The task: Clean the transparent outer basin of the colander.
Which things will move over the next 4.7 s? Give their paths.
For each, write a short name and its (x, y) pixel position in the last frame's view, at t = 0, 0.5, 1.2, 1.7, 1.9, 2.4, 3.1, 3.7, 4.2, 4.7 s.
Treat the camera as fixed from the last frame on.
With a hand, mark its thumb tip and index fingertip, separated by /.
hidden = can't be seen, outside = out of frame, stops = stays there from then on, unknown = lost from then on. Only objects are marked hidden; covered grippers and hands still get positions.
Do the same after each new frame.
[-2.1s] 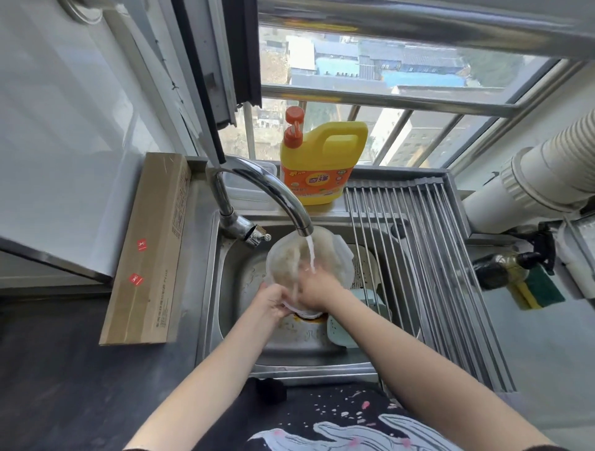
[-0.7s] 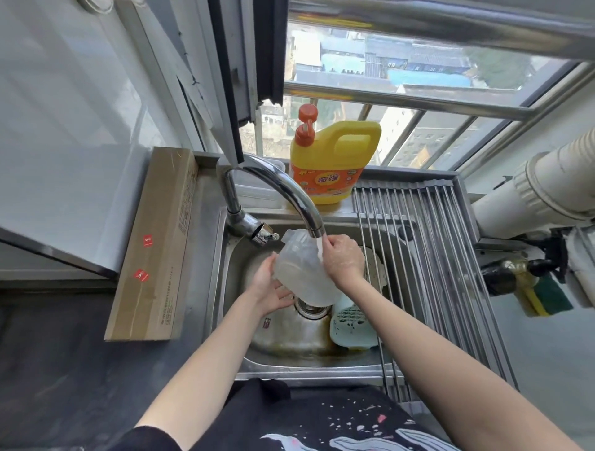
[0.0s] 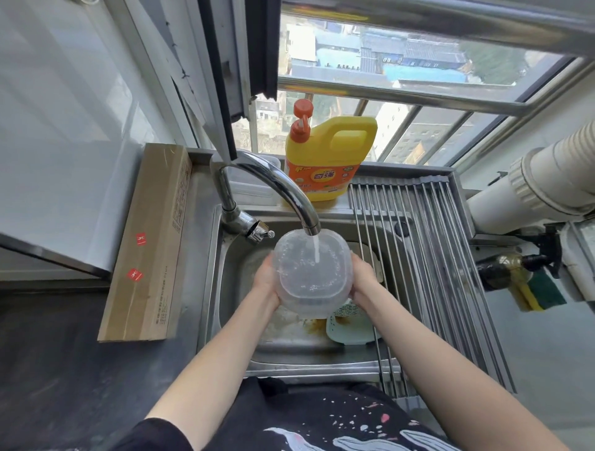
transparent plastic basin: (312, 272) (292, 281) (307, 251) (304, 268) (311, 274) (317, 278) (318, 279) (325, 273) (335, 268) (320, 267)
left hand: (284, 251)/(294, 252) (252, 250)/(282, 258) (262, 233)/(303, 256) (281, 296)/(287, 288) (282, 303)/(283, 289) (280, 302)/(280, 289) (285, 293)/(293, 277) (289, 288)/(295, 269) (306, 289)/(313, 279) (289, 287)/(292, 271)
right hand: (344, 253)/(331, 262) (302, 247)/(299, 256) (284, 283)/(305, 285) (287, 277)/(303, 290) (298, 285)/(300, 251) (301, 286)/(295, 256) (307, 258)/(292, 255) (332, 274)/(331, 278) (305, 256)/(299, 263) (302, 288)/(306, 293)

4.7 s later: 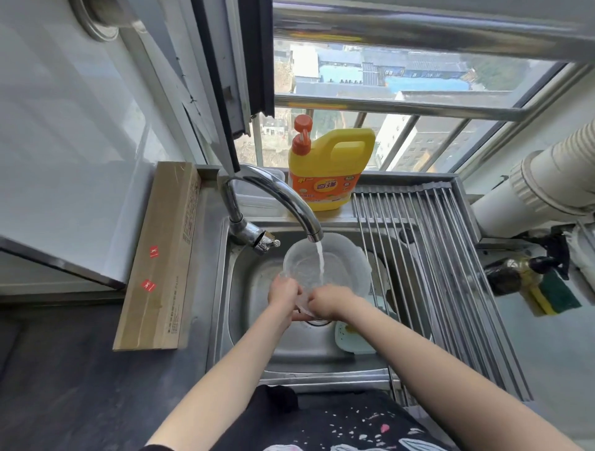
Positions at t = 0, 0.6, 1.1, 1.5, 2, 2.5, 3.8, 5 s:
transparent plastic basin: (326, 274) (325, 298) (315, 306) (306, 270) (331, 274) (319, 281) (317, 271) (323, 284)
left hand: (296, 295)/(299, 279) (298, 273)/(295, 287) (288, 298)/(288, 294) (291, 306)/(293, 300) (312, 312)/(314, 296) (309, 323)/(318, 312) (305, 304)/(312, 290) (283, 289)/(297, 262)
right hand: (309, 296)/(313, 301) (312, 279)/(302, 273) (319, 268)/(307, 241) (348, 265)/(348, 226) (311, 287)/(315, 250) (312, 309)/(299, 305) (306, 281)/(301, 283) (346, 246)/(350, 241)

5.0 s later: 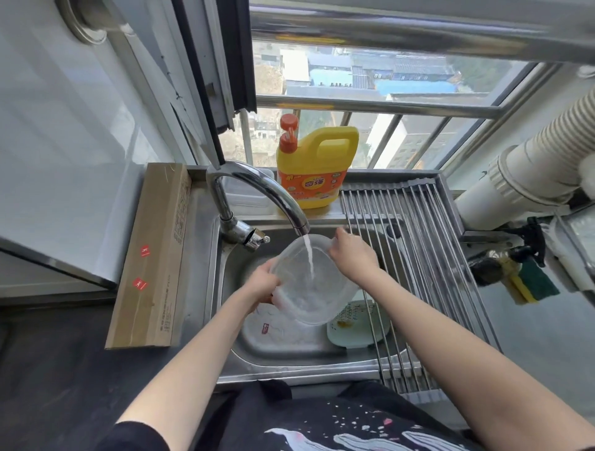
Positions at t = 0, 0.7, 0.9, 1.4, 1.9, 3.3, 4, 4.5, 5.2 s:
transparent plastic basin: (313, 279) (325, 276) (332, 272) (343, 279) (325, 282) (319, 307) (353, 312) (401, 254) (388, 205)
left hand: (274, 285)/(288, 259) (302, 286)/(296, 269) (312, 292)/(302, 278) (337, 325)/(353, 336) (288, 295)/(293, 296) (325, 335)/(277, 271) (349, 337)/(313, 280) (401, 257)/(359, 226) (382, 198)/(355, 188)
right hand: (334, 241)/(338, 237) (335, 241)/(346, 249) (337, 230)/(343, 234) (330, 226)/(334, 221) (337, 232)/(339, 235) (348, 294)/(347, 281) (374, 285)/(371, 271) (430, 239)/(425, 234) (414, 196)/(407, 192)

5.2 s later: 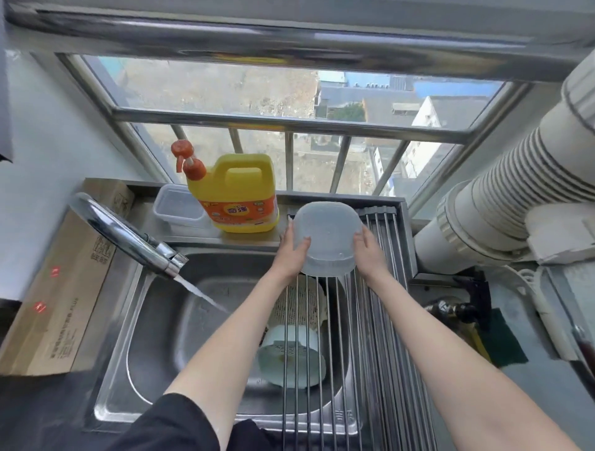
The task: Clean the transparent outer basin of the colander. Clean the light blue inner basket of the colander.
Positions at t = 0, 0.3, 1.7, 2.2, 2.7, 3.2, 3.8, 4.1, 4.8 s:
light blue colander basket: (292, 355) (292, 355) (253, 353) (263, 336) (277, 291) (243, 236) (209, 207) (214, 208) (265, 261)
left hand: (314, 231)/(293, 216) (310, 232)/(288, 219) (171, 348)/(177, 346) (218, 381)/(220, 350) (256, 334)/(250, 312) (239, 259)/(234, 260) (206, 213)/(197, 217) (204, 220)/(197, 226) (242, 305)/(228, 280)
right hand: (356, 229)/(357, 223) (354, 229)/(358, 224) (237, 320)/(231, 302) (261, 339)/(247, 293) (306, 285)/(288, 244) (226, 116)/(227, 107) (179, 145)/(183, 162) (178, 141)/(182, 158) (193, 147)/(181, 142)

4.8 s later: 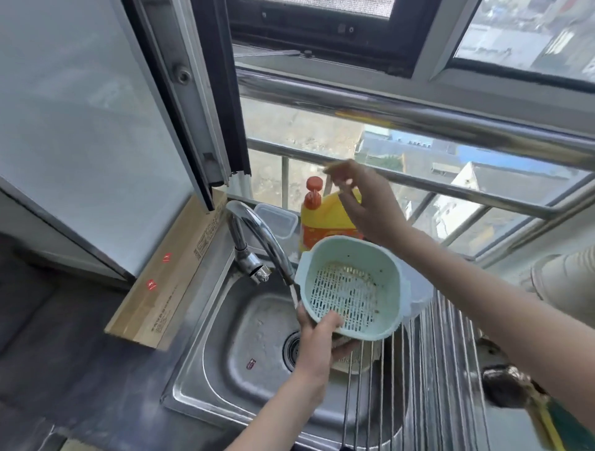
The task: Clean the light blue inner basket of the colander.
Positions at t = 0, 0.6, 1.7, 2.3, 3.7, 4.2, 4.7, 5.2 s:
light blue colander basket: (351, 287) (330, 353) (256, 332) (262, 354) (290, 313) (310, 306) (304, 308) (312, 290)
left hand: (339, 322)/(325, 296) (304, 393)/(306, 356) (233, 363)/(222, 347) (236, 381)/(237, 361) (284, 313)/(284, 342) (282, 334)/(297, 309) (275, 295)/(289, 297) (289, 289)/(305, 291)
right hand: (342, 183)/(329, 178) (319, 382)/(299, 350) (267, 355)/(275, 337) (280, 348)/(277, 326) (318, 382)/(313, 384) (291, 348)/(300, 324) (266, 334)/(274, 314) (317, 333)/(312, 333)

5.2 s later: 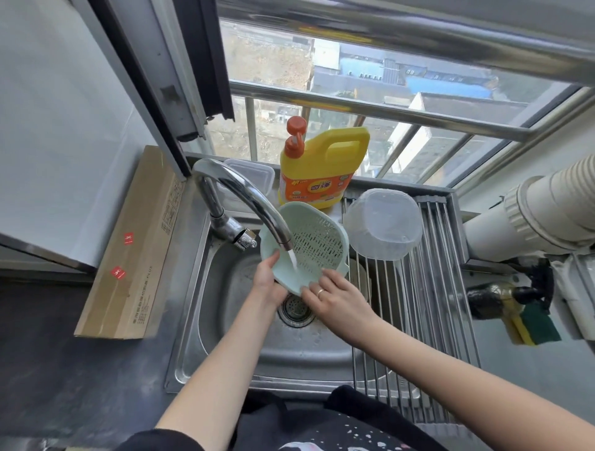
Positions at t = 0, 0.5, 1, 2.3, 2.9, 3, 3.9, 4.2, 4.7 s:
light blue colander basket: (305, 247) (296, 254) (296, 266) (287, 288) (292, 295) (289, 292) (290, 280) (297, 281) (289, 284)
left hand: (279, 250)/(296, 249) (300, 290)/(309, 288) (284, 307)/(280, 283) (274, 326)/(268, 296) (276, 340)/(279, 312) (271, 336)/(270, 306) (268, 308)/(249, 289) (268, 283)/(280, 287) (257, 263)/(265, 274)
right hand: (320, 291)/(313, 291) (308, 303)/(303, 301) (295, 273)/(276, 274) (328, 274)/(324, 255) (293, 330)/(278, 316) (295, 329)/(289, 324) (306, 264)/(295, 269) (328, 257)/(302, 266) (290, 263)/(312, 243)

